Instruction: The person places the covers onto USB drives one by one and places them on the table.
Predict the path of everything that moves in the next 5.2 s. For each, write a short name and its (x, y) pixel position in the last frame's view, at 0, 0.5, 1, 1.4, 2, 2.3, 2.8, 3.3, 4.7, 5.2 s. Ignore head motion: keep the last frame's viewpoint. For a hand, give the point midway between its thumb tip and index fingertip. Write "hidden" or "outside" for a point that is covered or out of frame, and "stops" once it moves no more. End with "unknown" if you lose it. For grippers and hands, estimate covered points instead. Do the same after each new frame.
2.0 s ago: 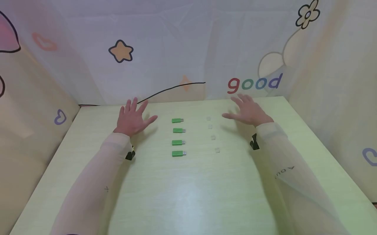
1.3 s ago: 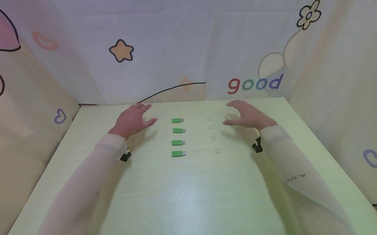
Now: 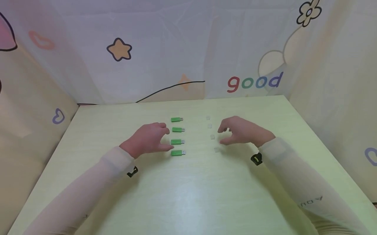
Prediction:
clear USB cap: (217, 149) (217, 149) (217, 149) (217, 149) hidden hidden hidden hidden (209, 144) (205, 144)
left hand: (172, 140) (175, 151) (177, 153) (177, 153) (177, 152) (177, 152) (176, 152) (176, 153) (182, 151) (182, 151)
right hand: (219, 137) (214, 146) (217, 148) (217, 148) (218, 147) (217, 148) (216, 148) (215, 148) (208, 144) (205, 146)

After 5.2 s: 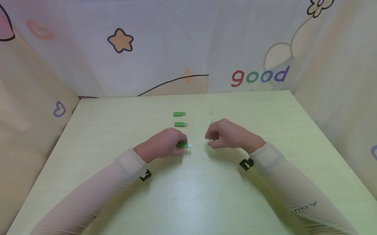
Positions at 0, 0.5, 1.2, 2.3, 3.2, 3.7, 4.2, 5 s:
green USB drive: (184, 145) (185, 143) (187, 143) (188, 142) (187, 142) (187, 142) (188, 141) (192, 139)
clear USB cap: (208, 140) (205, 141) (200, 141) (198, 142) (196, 141) (195, 142) (194, 141) (198, 139)
left hand: (184, 146) (186, 145) (187, 144) (188, 144) (188, 144) (188, 144) (188, 144) (192, 141)
right hand: (207, 142) (205, 143) (200, 143) (198, 144) (196, 143) (194, 143) (194, 143) (197, 141)

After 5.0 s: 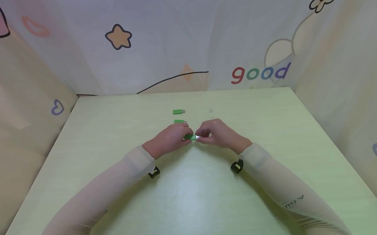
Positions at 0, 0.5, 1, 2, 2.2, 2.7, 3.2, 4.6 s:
left hand: (192, 140) (194, 142) (194, 143) (194, 142) (192, 137) (184, 130) (181, 132) (181, 135)
right hand: (197, 139) (198, 141) (200, 142) (201, 140) (202, 136) (207, 129) (213, 128) (214, 131)

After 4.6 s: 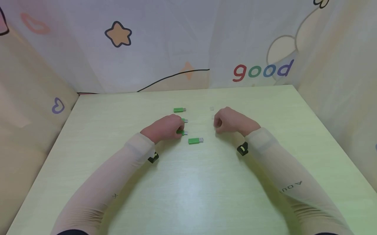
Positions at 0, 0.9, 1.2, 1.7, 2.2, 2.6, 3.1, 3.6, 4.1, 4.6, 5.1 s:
green USB drive: (181, 133) (182, 132) (182, 132) (181, 127) (180, 130) (183, 132) (188, 134) (189, 135) stops
clear USB cap: (216, 129) (216, 129) (216, 130) (216, 123) (215, 126) (212, 129) (207, 133) (202, 134) stops
left hand: (182, 133) (182, 133) (183, 133) (181, 130) (181, 132) (184, 134) (188, 136) (190, 137) stops
right hand: (215, 129) (214, 129) (214, 129) (217, 125) (214, 128) (210, 130) (206, 134) (203, 135) stops

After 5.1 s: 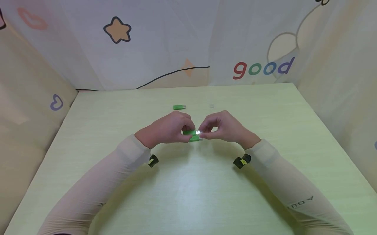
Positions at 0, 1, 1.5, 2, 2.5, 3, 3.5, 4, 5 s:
left hand: (192, 136) (193, 134) (192, 133) (192, 129) (194, 131) (193, 132) (189, 123) (185, 116) (182, 120)
right hand: (200, 134) (197, 133) (197, 132) (199, 128) (200, 130) (200, 130) (202, 126) (210, 112) (212, 116)

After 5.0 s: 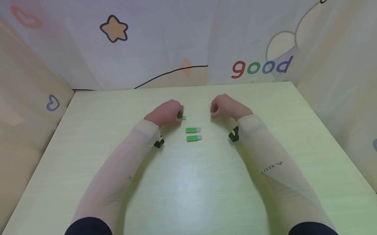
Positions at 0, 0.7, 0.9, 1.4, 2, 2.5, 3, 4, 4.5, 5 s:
green USB drive: (181, 117) (180, 118) (180, 117) (178, 116) (180, 121) (183, 128) (186, 132) (189, 133) stops
clear USB cap: (213, 114) (212, 115) (212, 114) (212, 112) (209, 120) (208, 127) (205, 131) (201, 133) stops
left hand: (181, 120) (180, 120) (180, 119) (180, 118) (182, 124) (185, 131) (187, 134) (189, 136) stops
right hand: (211, 115) (212, 115) (213, 115) (211, 114) (207, 121) (207, 128) (204, 133) (200, 135) stops

